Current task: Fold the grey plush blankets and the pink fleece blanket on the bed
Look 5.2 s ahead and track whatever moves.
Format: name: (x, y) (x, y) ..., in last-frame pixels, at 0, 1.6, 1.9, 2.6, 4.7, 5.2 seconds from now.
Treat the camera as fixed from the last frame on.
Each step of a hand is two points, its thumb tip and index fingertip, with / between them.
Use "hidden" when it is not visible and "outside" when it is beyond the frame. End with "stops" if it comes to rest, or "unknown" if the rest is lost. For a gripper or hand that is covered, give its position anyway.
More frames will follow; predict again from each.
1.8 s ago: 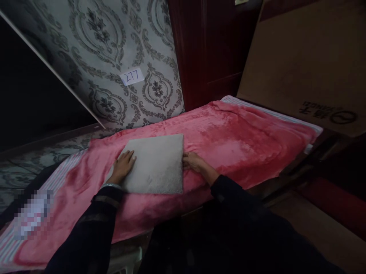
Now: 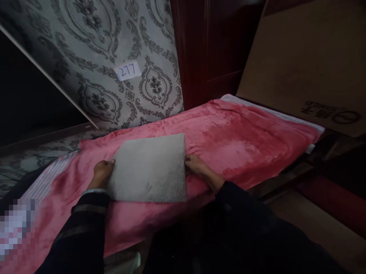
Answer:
folded grey plush blanket: (150, 167) (150, 168) (148, 168) (147, 174) (163, 165) (162, 165)
right hand: (183, 166)/(180, 165) (180, 155)/(180, 162) (176, 160)/(177, 160) (178, 166)/(179, 164) (188, 133)/(187, 132) (169, 147)/(169, 140)

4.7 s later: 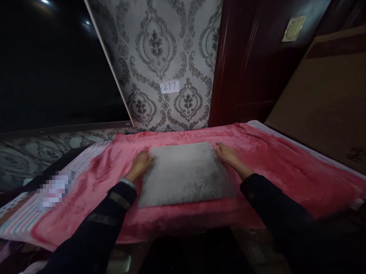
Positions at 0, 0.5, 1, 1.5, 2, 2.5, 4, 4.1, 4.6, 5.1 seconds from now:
left hand: (156, 156)/(154, 154) (181, 161)/(176, 152) (181, 159)/(176, 151) (181, 159)/(176, 151) (181, 160)/(176, 152) (157, 158)/(154, 154) (175, 165)/(171, 157) (189, 175)/(187, 163) (174, 187)/(168, 174) (154, 194)/(154, 182)
right hand: (211, 148)/(210, 146) (190, 156)/(191, 150) (207, 168)/(207, 159) (225, 182)/(220, 172) (191, 157)/(191, 148) (192, 161)/(192, 152) (192, 156)/(193, 148) (194, 167)/(193, 157) (197, 175)/(196, 164) (197, 175)/(195, 164)

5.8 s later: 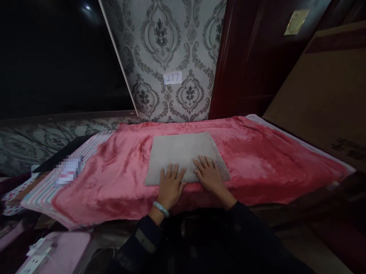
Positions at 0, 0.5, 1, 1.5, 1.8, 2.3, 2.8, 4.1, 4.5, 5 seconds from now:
folded grey plush blanket: (185, 157) (185, 157) (185, 157) (185, 157) (179, 157) (182, 157) (183, 151) (174, 151) (173, 152) (171, 150)
left hand: (186, 183)/(186, 170) (183, 148)/(184, 139) (181, 145)/(177, 139) (159, 144)/(157, 141) (158, 143)/(154, 140) (158, 149)/(158, 151) (157, 142)/(156, 141) (169, 149)/(170, 146) (145, 169)/(144, 165) (151, 164)/(147, 161)
right hand: (195, 170)/(193, 160) (193, 145)/(192, 138) (191, 144)/(192, 138) (190, 143)/(191, 137) (199, 141)/(200, 133) (210, 145)/(211, 147) (209, 140)/(210, 139) (194, 164)/(197, 163) (196, 159)/(195, 159) (180, 161)/(180, 156)

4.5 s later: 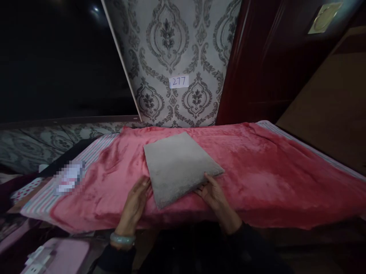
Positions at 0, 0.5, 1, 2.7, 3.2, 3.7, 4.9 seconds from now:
folded grey plush blanket: (177, 164) (175, 165) (172, 172) (188, 161) (190, 161) (189, 160) (186, 161)
left hand: (147, 181)/(146, 176) (153, 178)/(150, 173) (145, 186)/(148, 183) (168, 154)/(166, 151) (166, 158)/(162, 150) (165, 169)/(161, 160) (195, 183)/(195, 168)
right hand: (203, 173)/(201, 171) (185, 175)/(185, 168) (199, 206)/(196, 207) (211, 163)/(208, 160) (214, 173)/(214, 166) unknown

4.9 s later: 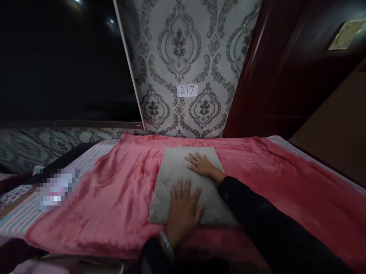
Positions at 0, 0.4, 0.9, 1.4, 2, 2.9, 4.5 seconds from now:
left hand: (202, 208)/(201, 189) (201, 209)/(203, 192) (190, 167)/(193, 162) (185, 154)/(185, 148) (187, 157)/(189, 150) (194, 183)/(195, 169) (183, 217)/(188, 199)
right hand: (186, 167)/(184, 158) (188, 160)/(186, 153) (185, 195)/(179, 180) (186, 194)/(179, 179) (197, 161)/(196, 153) (196, 184)/(195, 169) (234, 210)/(234, 193)

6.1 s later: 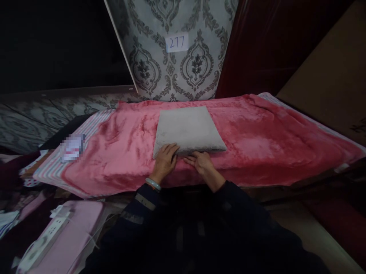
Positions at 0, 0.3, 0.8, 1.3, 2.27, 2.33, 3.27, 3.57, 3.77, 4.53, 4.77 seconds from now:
left hand: (175, 155)/(179, 147) (175, 155)/(181, 147) (177, 154)/(180, 143) (175, 154)/(179, 147) (175, 149)/(179, 141) (180, 148)/(182, 139) (188, 155)/(185, 144) (188, 162)/(191, 151) (188, 162)/(191, 152) (184, 160)/(189, 149) (186, 161)/(189, 146)
right hand: (190, 153)/(195, 149) (188, 154)/(194, 150) (189, 151)/(192, 149) (193, 145)/(196, 145) (199, 148)/(195, 152) (199, 143)/(194, 143) (191, 149)/(189, 140) (187, 148)/(180, 142) (185, 145)/(178, 138) (176, 128)/(171, 122) (171, 130)/(166, 124)

